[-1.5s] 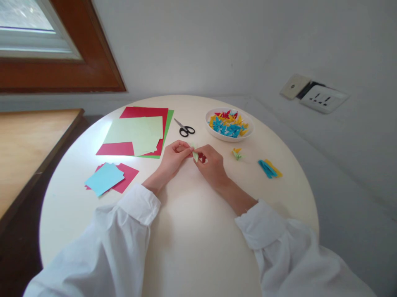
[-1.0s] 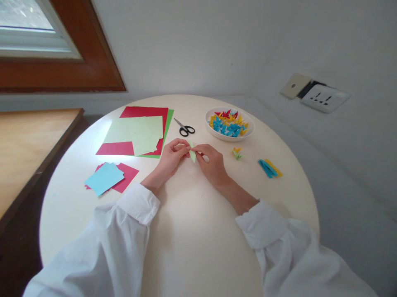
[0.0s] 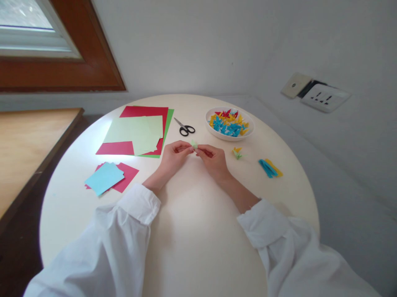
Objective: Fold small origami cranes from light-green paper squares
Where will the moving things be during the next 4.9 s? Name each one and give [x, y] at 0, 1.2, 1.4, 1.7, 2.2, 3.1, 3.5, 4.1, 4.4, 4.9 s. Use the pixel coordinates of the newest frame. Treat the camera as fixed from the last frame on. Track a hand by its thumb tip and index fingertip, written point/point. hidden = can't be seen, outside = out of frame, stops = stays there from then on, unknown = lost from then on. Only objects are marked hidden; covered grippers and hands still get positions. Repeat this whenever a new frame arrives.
light-green origami crane: [194, 146] [194, 147] [194, 147] [193, 147] [194, 147] [192, 149] [193, 152] [191, 159] [185, 164] [183, 165]
left hand: [196, 148]/[192, 148] [196, 151]/[190, 151] [196, 151]/[189, 149] [195, 152]/[192, 144] [195, 152]/[194, 146] [196, 148]/[191, 150] [195, 148]/[191, 151] [193, 161]/[189, 155] [188, 167]/[182, 165] [187, 169]/[183, 167]
right hand: [195, 150]/[192, 148] [194, 151]/[198, 151] [194, 151]/[199, 148] [194, 150]/[200, 148] [194, 151]/[200, 149] [190, 154]/[191, 156] [191, 154]/[193, 157] [190, 164]/[192, 163] [185, 170]/[188, 170] [186, 172]/[184, 171]

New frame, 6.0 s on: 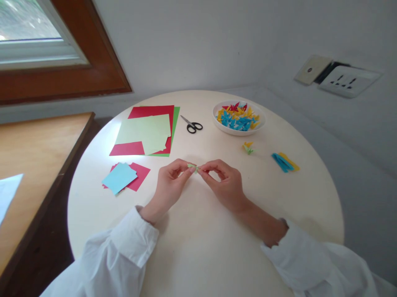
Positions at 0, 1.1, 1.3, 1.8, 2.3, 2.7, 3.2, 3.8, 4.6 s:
light-green origami crane: [194, 167] [195, 167] [195, 167] [198, 170] [199, 171] [199, 174] [198, 174] [199, 173] [196, 170]
left hand: [197, 168]/[195, 171] [199, 169]/[199, 173] [198, 170]/[199, 174] [203, 173]/[201, 179] [201, 172]/[200, 179] [202, 174]/[198, 184] [202, 176]/[197, 185] [204, 174]/[199, 182] [201, 173]/[197, 177]
right hand: [200, 171]/[199, 171] [202, 170]/[199, 175] [200, 170]/[201, 172] [203, 174]/[197, 161] [203, 174]/[194, 166] [203, 175]/[199, 171] [204, 175]/[204, 177] [204, 173]/[204, 179] [202, 172]/[201, 173]

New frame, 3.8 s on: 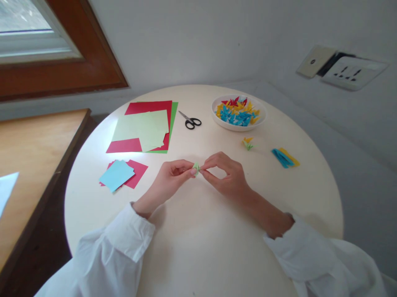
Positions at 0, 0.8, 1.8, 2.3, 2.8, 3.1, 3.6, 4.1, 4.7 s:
light-green origami crane: [197, 168] [194, 165] [193, 170] [192, 169] [189, 164] [192, 165] stops
left hand: [202, 169]/[197, 178] [199, 168]/[195, 173] [193, 170]/[196, 169] [193, 170]/[196, 170] [194, 165]/[191, 171] [195, 167]/[193, 172] stops
right hand: [202, 168]/[202, 174] [200, 167]/[199, 168] [195, 169]/[197, 174] [196, 170]/[197, 173] [198, 167]/[200, 171] [199, 170]/[198, 172] [202, 170]/[199, 175] [200, 171]/[200, 178] [193, 173]/[195, 176]

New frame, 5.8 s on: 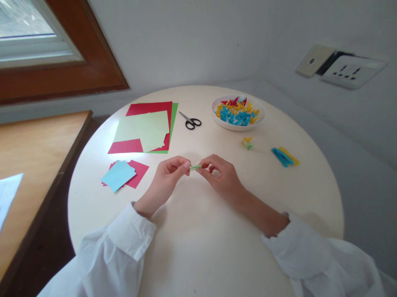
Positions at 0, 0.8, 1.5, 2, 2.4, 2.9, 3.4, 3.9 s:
light-green origami crane: [195, 167] [195, 164] [191, 165] [190, 165] [190, 165] [190, 165] [236, 130] [266, 141]
left hand: [193, 163]/[190, 171] [196, 165]/[193, 173] [185, 155]/[182, 162] [183, 154]/[182, 162] [183, 154]/[181, 162] [183, 155]/[181, 163] [181, 154]/[179, 160] [181, 155]/[180, 160]
right hand: [197, 167]/[201, 170] [197, 171]/[194, 171] [199, 171]/[200, 175] [199, 172]/[200, 176] [200, 171]/[199, 176] [200, 171]/[200, 176] [236, 138]/[235, 143] [275, 141]/[269, 143]

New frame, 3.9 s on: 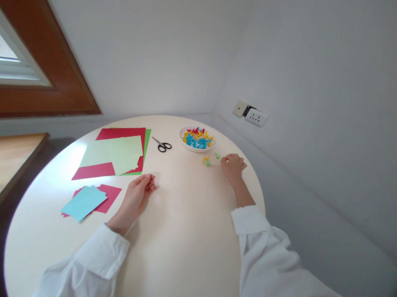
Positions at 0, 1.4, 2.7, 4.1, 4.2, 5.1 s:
small light-green paper square: hidden hidden [133, 161] [174, 189] [173, 189] [173, 185]
left hand: [154, 174]/[153, 179] [147, 171]/[147, 178] [128, 170]/[132, 159] [168, 199]/[170, 197] [167, 204]/[171, 197] [166, 210]/[173, 195]
right hand: [225, 159]/[222, 161] [175, 183]/[171, 174] [176, 183]/[171, 174] [181, 189]/[173, 189] [181, 191]/[173, 191] [180, 185]/[180, 188]

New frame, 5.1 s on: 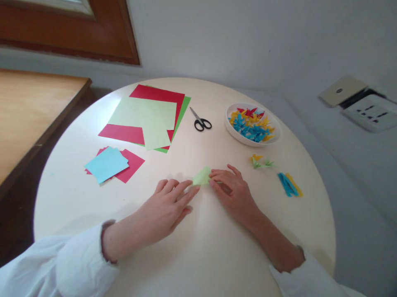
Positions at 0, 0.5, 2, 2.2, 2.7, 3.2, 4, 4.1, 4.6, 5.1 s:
left hand: [188, 205]/[199, 189] [190, 204]/[197, 187] [198, 212]/[202, 190] stops
right hand: [212, 181]/[210, 184] [209, 178]/[209, 182] [210, 172]/[210, 178] stops

